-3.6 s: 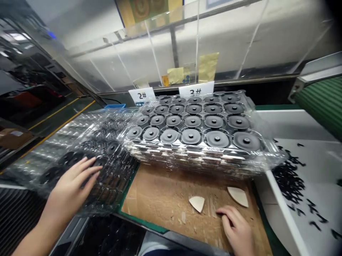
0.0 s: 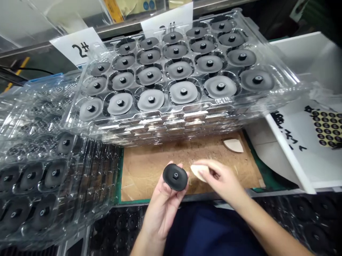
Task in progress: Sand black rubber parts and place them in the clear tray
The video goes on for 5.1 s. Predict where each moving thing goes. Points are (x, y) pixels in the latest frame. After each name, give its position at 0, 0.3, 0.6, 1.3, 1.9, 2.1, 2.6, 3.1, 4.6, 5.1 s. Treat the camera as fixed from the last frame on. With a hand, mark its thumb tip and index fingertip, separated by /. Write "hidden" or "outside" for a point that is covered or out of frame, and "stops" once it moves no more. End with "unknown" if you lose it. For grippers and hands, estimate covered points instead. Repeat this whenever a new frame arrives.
black rubber disc: (175, 176) (176, 184) (179, 196) (193, 227) (179, 189) (181, 191) (174, 207) (197, 221) hidden (176, 201)
cream wedge-shaped sanding pad: (199, 171) (182, 204) (192, 214) (165, 208) (201, 183) (204, 177) (174, 196) hidden (162, 241) (194, 168)
left hand: (168, 182)/(171, 165) (179, 189)/(176, 169) (178, 203)/(178, 175) (188, 200)/(197, 192) (165, 198)/(176, 172) (170, 198)/(178, 172) (179, 210)/(177, 183) (180, 231)/(194, 189) unknown
right hand: (196, 173)/(190, 169) (179, 194)/(168, 202) (191, 208)/(179, 215) (184, 204)/(171, 214) (200, 188)/(195, 179) (205, 175)/(197, 171) (188, 206)/(171, 199) (201, 207)/(183, 205) (192, 232)/(172, 239) (195, 170)/(186, 166)

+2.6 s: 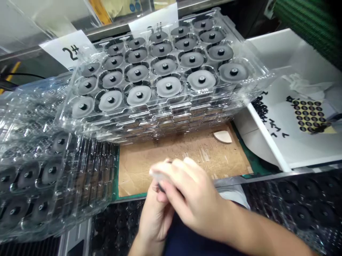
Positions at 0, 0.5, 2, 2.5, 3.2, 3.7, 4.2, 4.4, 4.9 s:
black rubber disc: (162, 187) (181, 196) hidden (165, 183) (163, 182) (173, 190) (167, 191) (163, 192) (165, 198)
cream wedge-shaped sanding pad: (159, 176) hidden (147, 208) (184, 156) (167, 189) (186, 185) (189, 173) (190, 169) (180, 164)
left hand: (165, 188)/(166, 168) (164, 203)/(181, 172) unknown
right hand: (171, 183)/(157, 179) (180, 179)/(167, 183) (172, 200)/(156, 209) (184, 157)/(176, 155) (164, 191)/(150, 191) (196, 186)/(180, 183) (174, 187)/(158, 193) (193, 167)/(185, 167) (165, 185)/(152, 193)

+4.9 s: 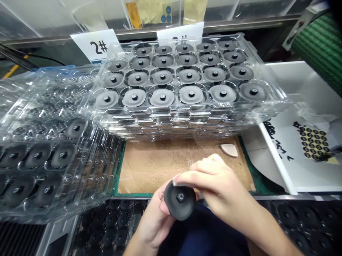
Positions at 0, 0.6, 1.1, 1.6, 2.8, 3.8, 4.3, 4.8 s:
black rubber disc: (180, 198) (164, 180) (161, 178) (157, 189) (163, 184) (163, 190) (174, 197) hidden
cream wedge-shaped sanding pad: (188, 168) (177, 157) (165, 169) (168, 204) (156, 195) (172, 210) (185, 190) hidden
left hand: (175, 202)/(185, 186) (158, 191)/(164, 164) (151, 184)/(158, 164) (152, 197)/(159, 172) (158, 188)/(161, 166) (166, 193)/(165, 170) (170, 202)/(171, 172) unknown
right hand: (184, 186)/(168, 191) (181, 165)/(169, 166) (171, 170)/(162, 162) (167, 198)/(155, 198) (174, 195)/(159, 187) (167, 204)/(153, 202) (191, 194)/(177, 189) (171, 211)/(154, 219)

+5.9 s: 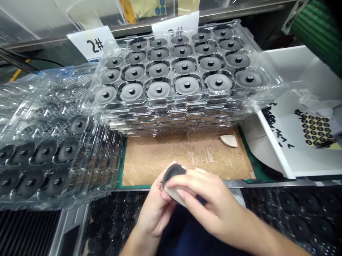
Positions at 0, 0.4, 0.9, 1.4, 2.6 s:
black rubber disc: (175, 179) (181, 193) (179, 194) (169, 184) (115, 28)
cream wedge-shaped sanding pad: (175, 194) (181, 173) (186, 156) (192, 159) (180, 164)
left hand: (177, 185)/(178, 167) (178, 188)/(186, 168) (162, 194)/(184, 171) (156, 180)/(171, 162) (104, 15)/(103, 27)
right hand: (183, 185)/(170, 184) (186, 179)/(170, 182) (185, 152)/(175, 152) (189, 160)/(182, 150) (207, 158)/(202, 160)

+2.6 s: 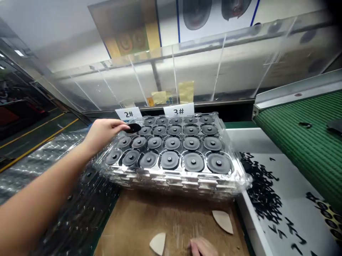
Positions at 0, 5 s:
left hand: (127, 126)/(127, 127) (114, 176)/(111, 180)

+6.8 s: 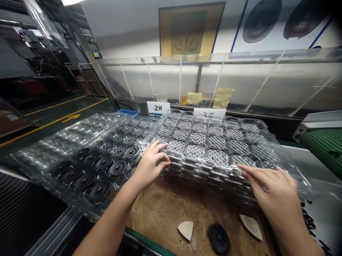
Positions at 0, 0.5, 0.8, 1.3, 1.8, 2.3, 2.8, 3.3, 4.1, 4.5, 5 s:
black rubber disc: (219, 238) (219, 238) (219, 238) (219, 238) (219, 238) (219, 238) (219, 238) (219, 238) (218, 233) (220, 234) outside
small yellow sticker: hidden hidden outside outside outside outside (271, 243) hidden hidden hidden hidden
left hand: (167, 161)/(168, 165) (197, 210)/(193, 213) outside outside outside outside (265, 242)/(263, 244) unknown
right hand: (244, 174)/(237, 165) (243, 236)/(233, 223) outside outside outside outside outside outside outside outside (214, 235)/(201, 249)

